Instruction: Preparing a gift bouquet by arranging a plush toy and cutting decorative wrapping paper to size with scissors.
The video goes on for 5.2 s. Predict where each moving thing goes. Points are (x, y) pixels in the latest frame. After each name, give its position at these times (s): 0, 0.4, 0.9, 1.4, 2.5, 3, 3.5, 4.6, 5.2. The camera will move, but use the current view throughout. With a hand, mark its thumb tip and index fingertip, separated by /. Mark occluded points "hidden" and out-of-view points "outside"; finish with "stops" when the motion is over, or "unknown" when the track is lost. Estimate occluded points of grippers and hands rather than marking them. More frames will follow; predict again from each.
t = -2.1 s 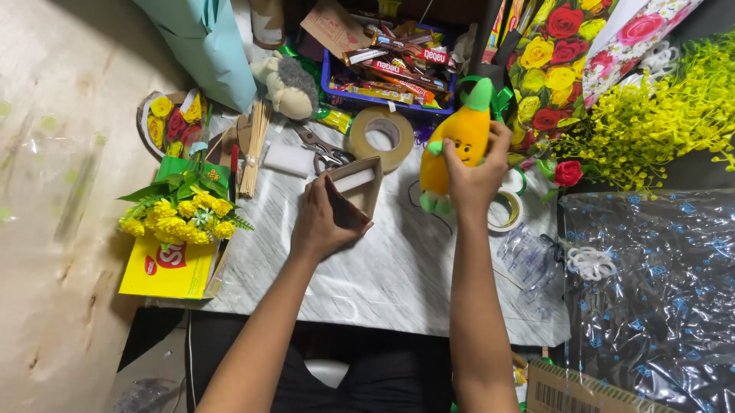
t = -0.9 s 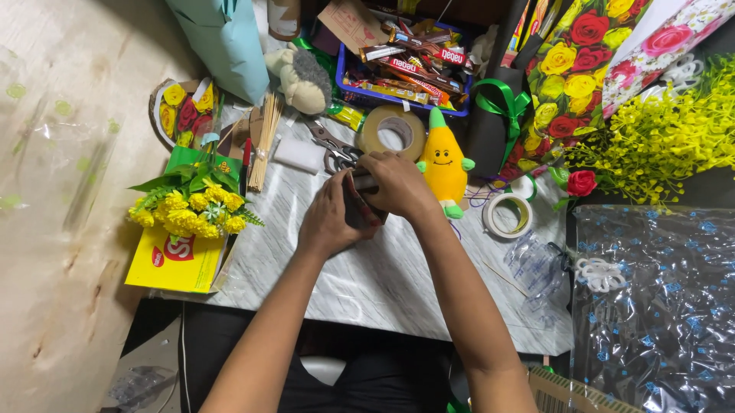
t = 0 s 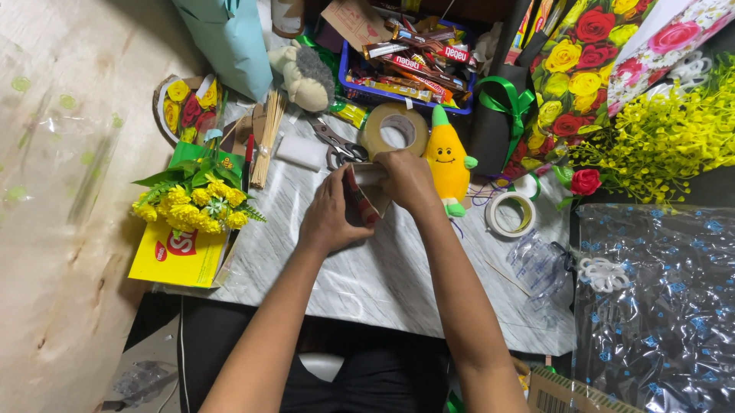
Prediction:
left hand: (374, 231)/(346, 164) (366, 229)/(350, 161) (358, 225)/(348, 161) (363, 229)/(346, 165) (367, 227)/(344, 167) (364, 231)/(343, 167) (373, 221)/(333, 166) (367, 215)/(329, 155) (372, 218)/(337, 161)
right hand: (383, 184)/(376, 166) (370, 188)/(364, 170) (372, 187)/(359, 166) (377, 192)/(375, 169) (368, 176)/(375, 158) (371, 180)/(374, 168) (428, 153)/(425, 145) (380, 181)/(389, 144) (402, 100)/(419, 88)

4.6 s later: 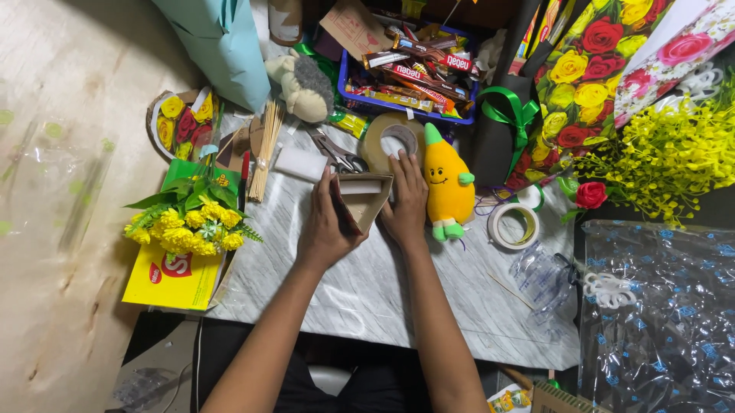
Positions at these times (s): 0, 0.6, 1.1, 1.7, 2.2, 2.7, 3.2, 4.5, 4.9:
small triangular cardboard box: (362, 201) (363, 202) (363, 201) (364, 201) (365, 202) (366, 203) (364, 202) (331, 188) (331, 189)
bunch of wrapped snack bars: hidden hidden hidden (386, 90) (374, 86) (423, 71) (421, 173) (382, 213) (378, 211)
left hand: (367, 229)/(328, 170) (372, 232)/(336, 175) (371, 232)/(338, 175) (371, 233)/(340, 175) (371, 236)/(341, 175) (369, 236)/(339, 175) (368, 232)/(337, 176) (347, 214)/(334, 184) (347, 218)/(317, 180)
right hand: (381, 192)/(389, 156) (403, 110)/(420, 97) (392, 100)/(401, 94) (395, 102)/(399, 93) (382, 107)/(375, 80) (429, 86)/(424, 79) (429, 182)/(428, 161) (367, 256)/(396, 189) (375, 226)/(382, 201)

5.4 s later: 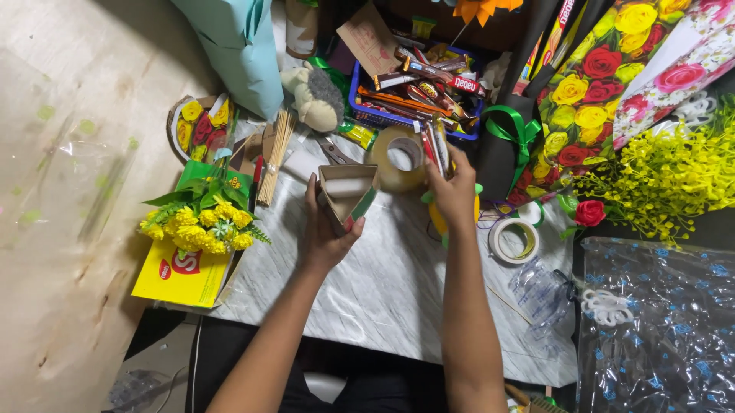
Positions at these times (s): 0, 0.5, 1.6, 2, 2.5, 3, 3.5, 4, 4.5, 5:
yellow banana plush toy: (443, 206) (443, 206) (443, 206) (442, 186) (464, 199) (468, 202) (465, 196) (462, 193) (463, 194) (475, 198)
small triangular cardboard box: (347, 196) (354, 195) (396, 145) (406, 143) stops
bunch of wrapped snack bars: (434, 147) (405, 103) (396, 104) hidden hidden hidden hidden hidden hidden hidden
left hand: (364, 222)/(311, 176) (367, 223)/(317, 175) (376, 227)/(329, 172) (375, 224)/(335, 173) (368, 218)/(342, 180) (376, 198)/(354, 160) (382, 181)/(370, 161) (381, 176)/(374, 172) (384, 181)/(374, 166) (398, 199)/(376, 157)
right hand: (424, 162)/(437, 145) (413, 108)/(419, 92) (427, 137)/(420, 130) (443, 193)/(471, 175) (434, 220)/(483, 201) (433, 217)/(485, 200) (431, 217)/(480, 198) (429, 217)/(477, 196) (429, 217)/(477, 196) (436, 217)/(493, 206)

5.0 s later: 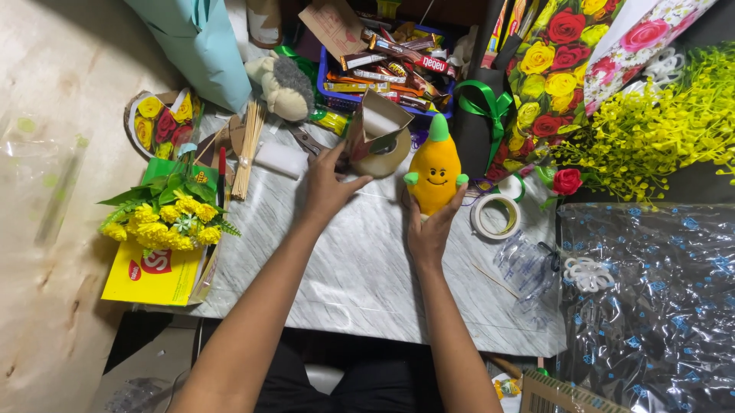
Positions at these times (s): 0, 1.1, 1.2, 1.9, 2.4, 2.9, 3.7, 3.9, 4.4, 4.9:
yellow banana plush toy: (436, 171) (299, 163) (299, 162) (301, 160) (299, 157) (352, 202) (353, 209) (337, 206) (289, 135) (285, 112)
purple string: hidden (377, 197) (377, 197) (398, 193) (401, 194) (397, 196) (391, 200) (389, 200) (376, 198) (376, 197)
left hand: (372, 184)/(346, 143) (297, 149)/(250, 120) (290, 143)/(250, 116) (273, 130)/(274, 114) (270, 129)/(277, 122) (346, 171)/(347, 164) (344, 181)/(354, 169) (329, 174)/(345, 152) (273, 115)/(228, 108) (277, 104)/(240, 106)
right hand: (414, 199)/(468, 183) (375, 214)/(385, 180) (375, 213)/(384, 187) (413, 207)/(420, 200) (406, 211)/(423, 195) (375, 229)/(387, 197) (373, 231)/(376, 197) (388, 213)/(396, 182) (400, 210)/(410, 187) (399, 211)/(408, 187)

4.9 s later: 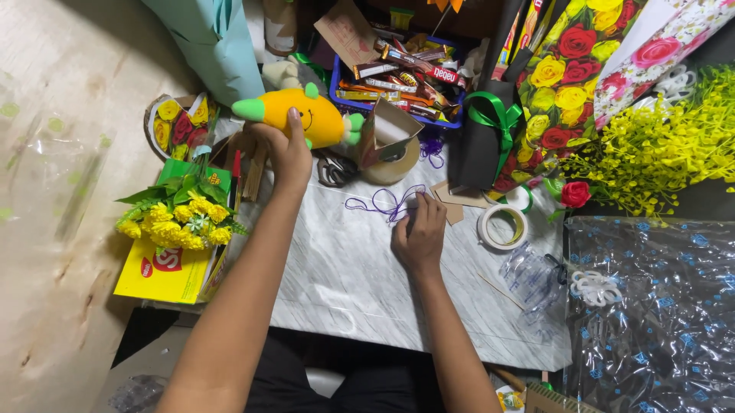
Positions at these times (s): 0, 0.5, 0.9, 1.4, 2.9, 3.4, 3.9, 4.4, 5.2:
yellow banana plush toy: (299, 118) (282, 130) stops
purple string: (385, 204) (383, 204) (393, 211) (393, 208) (367, 208) (434, 153) (434, 160) stops
thin white string: hidden (377, 192) (398, 195) (393, 194) (354, 198) (369, 200) (369, 200) (338, 203) (374, 200)
left hand: (291, 110)/(255, 111) (338, 172)/(283, 161) (395, 202)/(406, 186) (392, 194)/(392, 189) (321, 197)/(322, 196) (331, 194)/(331, 189) (340, 196)/(331, 199) (332, 205)/(334, 197) (329, 210)/(331, 191)
right hand: (407, 218)/(416, 195) (407, 219)/(415, 195) (400, 227)/(401, 202) (401, 227)/(402, 200) (383, 211)/(374, 207) (444, 153)/(440, 144) (462, 146)/(457, 133) (327, 204)/(332, 192) (356, 195)/(352, 202)

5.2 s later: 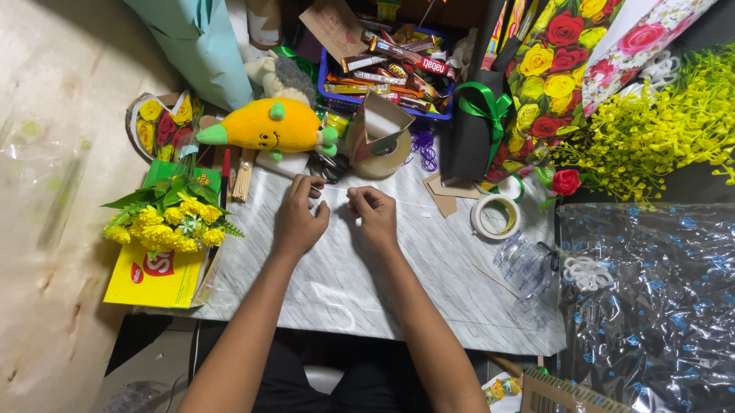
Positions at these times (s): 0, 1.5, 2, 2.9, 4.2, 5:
right hand: (350, 189)/(346, 197) (435, 214)/(436, 206) (430, 214)/(435, 211) (503, 214)/(508, 202) (485, 188)/(502, 185) (524, 112)/(556, 85)

